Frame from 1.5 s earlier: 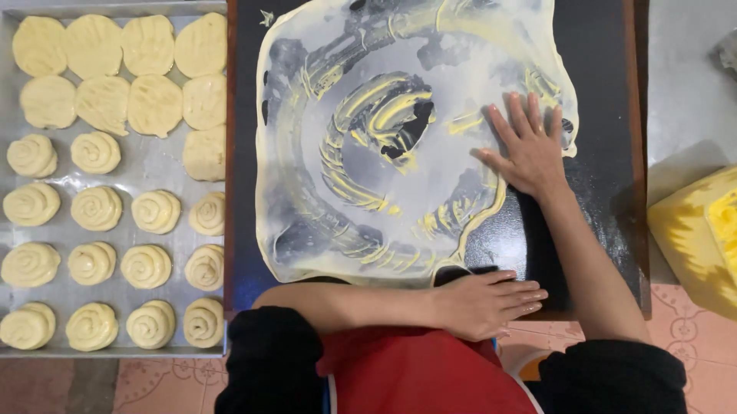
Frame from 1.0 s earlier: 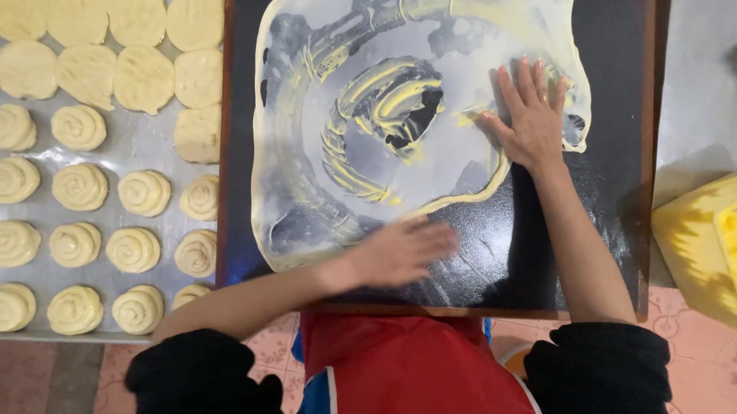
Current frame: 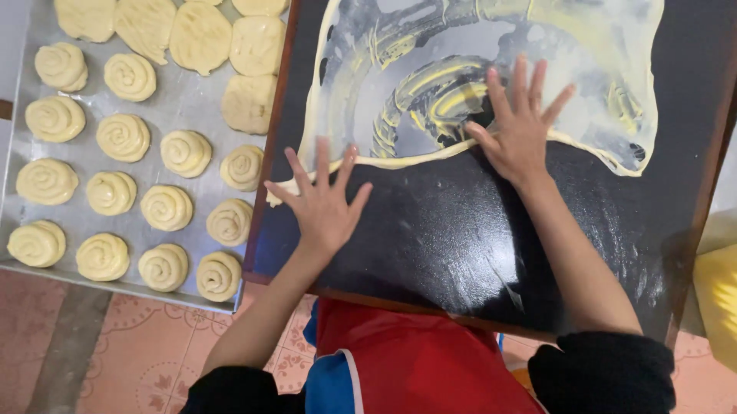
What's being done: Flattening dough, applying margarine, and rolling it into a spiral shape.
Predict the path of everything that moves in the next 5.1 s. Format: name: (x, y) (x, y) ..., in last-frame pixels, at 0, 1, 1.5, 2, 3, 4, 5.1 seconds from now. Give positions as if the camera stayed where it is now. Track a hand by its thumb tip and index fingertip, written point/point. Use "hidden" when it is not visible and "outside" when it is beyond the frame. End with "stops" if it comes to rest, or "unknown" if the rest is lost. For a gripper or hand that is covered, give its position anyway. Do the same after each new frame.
buttered piece of dough: (478, 78) (493, 41) (469, 31) outside outside outside hidden
left hand: (369, 193)/(353, 151) (353, 69)/(343, 7) (486, 123)/(492, 68) outside (460, 38)/(474, 3) outside outside/(667, 413)
right hand: (465, 136)/(496, 82) (558, 170)/(606, 121) (595, 16)/outside (524, 46)/outside outside outside unknown

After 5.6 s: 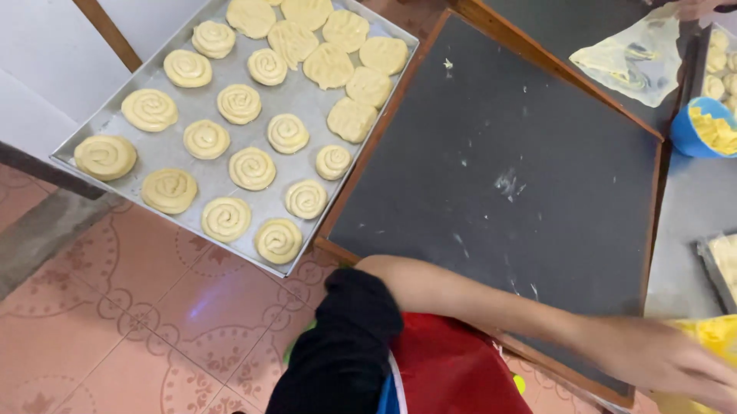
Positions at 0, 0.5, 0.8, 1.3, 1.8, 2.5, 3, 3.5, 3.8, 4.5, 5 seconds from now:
buttered piece of dough: hidden (556, 316) (572, 271) (489, 246) (604, 308) (598, 282) (601, 293) (619, 321) (609, 286) (622, 317) (587, 301)
left hand: (723, 401)/(720, 408) (482, 320)/(480, 320) (545, 332)/(528, 337) (436, 332)/(404, 313) (444, 283)/(426, 280) (447, 299)/(440, 303) (455, 287)/(443, 297) (450, 283)/(441, 293) (452, 297)/(451, 300) (405, 237)/(398, 242) (518, 342)/(541, 296)

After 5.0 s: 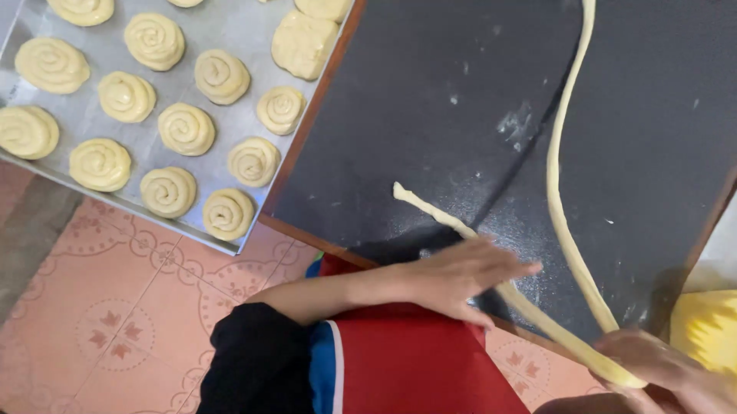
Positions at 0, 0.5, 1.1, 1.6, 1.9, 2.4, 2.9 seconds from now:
buttered piece of dough: (582, 276) (544, 243) (424, 198) (421, 180) (458, 173) (442, 197) (387, 206)
left hand: (487, 317)/(524, 268) (445, 159)/(443, 157) (408, 243)/(417, 210) (385, 211)/(392, 186) (377, 209)/(388, 182) (454, 237)/(466, 216) (368, 182)/(385, 153)
right hand: (621, 374)/(624, 357) (566, 269)/(579, 270) (432, 239)/(432, 232) (473, 108)/(464, 97) (585, 20)/(603, 18) (487, 216)/(470, 205) (412, 235)/(408, 207)

